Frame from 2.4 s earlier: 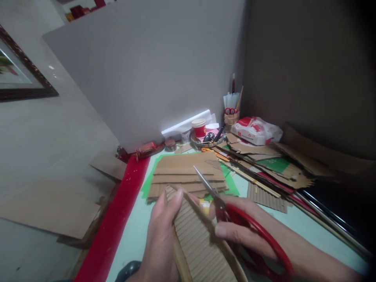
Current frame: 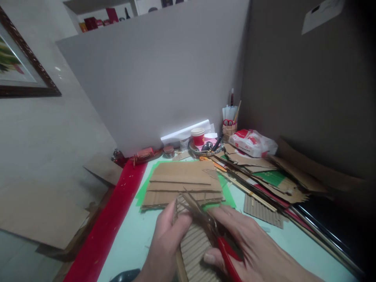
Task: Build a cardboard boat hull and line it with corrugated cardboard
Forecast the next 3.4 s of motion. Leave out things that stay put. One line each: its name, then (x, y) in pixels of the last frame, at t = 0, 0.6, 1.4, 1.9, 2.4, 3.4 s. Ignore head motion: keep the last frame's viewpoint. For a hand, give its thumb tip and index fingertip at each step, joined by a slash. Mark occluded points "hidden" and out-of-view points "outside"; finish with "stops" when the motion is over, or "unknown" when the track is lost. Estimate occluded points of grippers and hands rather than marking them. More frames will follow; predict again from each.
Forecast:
cardboard boat hull: (197, 251) (196, 254) (198, 254) (203, 263) (205, 258) (187, 210)
red-handled scissors: (220, 239) (220, 239) (222, 241) (224, 243) (238, 213) (251, 205)
left hand: (195, 204)/(200, 201) (195, 207)/(194, 197) (192, 207)/(192, 196) (194, 208)/(194, 197) (199, 212)/(201, 212) unknown
right hand: (198, 249)/(207, 232) (205, 244)/(215, 251) (201, 252)/(220, 248) (203, 244)/(225, 256) (212, 212)/(219, 223) (225, 190)/(229, 200)

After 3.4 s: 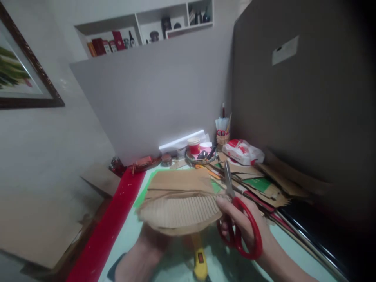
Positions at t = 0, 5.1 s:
cardboard boat hull: (181, 213) (146, 238)

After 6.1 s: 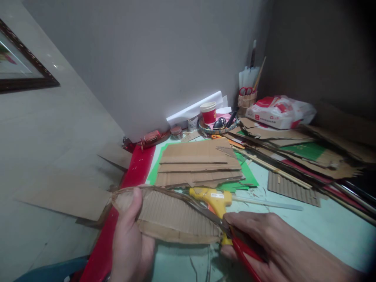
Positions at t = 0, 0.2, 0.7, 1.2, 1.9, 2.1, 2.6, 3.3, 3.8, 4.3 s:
cardboard boat hull: (167, 215) (170, 217) (172, 217) (176, 222) (176, 228) (176, 228) (181, 235) (188, 240) stops
red-handled scissors: (229, 233) (230, 232) (231, 231) (232, 234) (237, 236) (236, 236) (237, 237) (234, 235) (234, 237) (234, 233)
left hand: (141, 191)/(147, 179) (145, 190)/(152, 181) (147, 191)/(154, 181) (152, 192)/(157, 182) (149, 192)/(159, 183) (149, 191)/(160, 183) (155, 193)/(166, 190) (164, 193)/(171, 192) (164, 193)/(174, 195) (164, 191)/(173, 196)
right hand: (226, 241)/(222, 247) (226, 242)/(219, 246) (229, 243)/(227, 249) (247, 249)/(237, 256) (244, 254)/(240, 268) (250, 251)/(235, 250) (247, 259)/(236, 265) (242, 247)/(235, 249) (239, 253)/(236, 266) (245, 249)/(232, 251)

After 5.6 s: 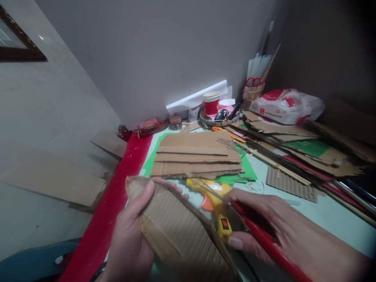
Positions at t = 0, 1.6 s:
red-handled scissors: (242, 217) (228, 235)
right hand: (222, 232)/(226, 217) (220, 264)/(216, 258)

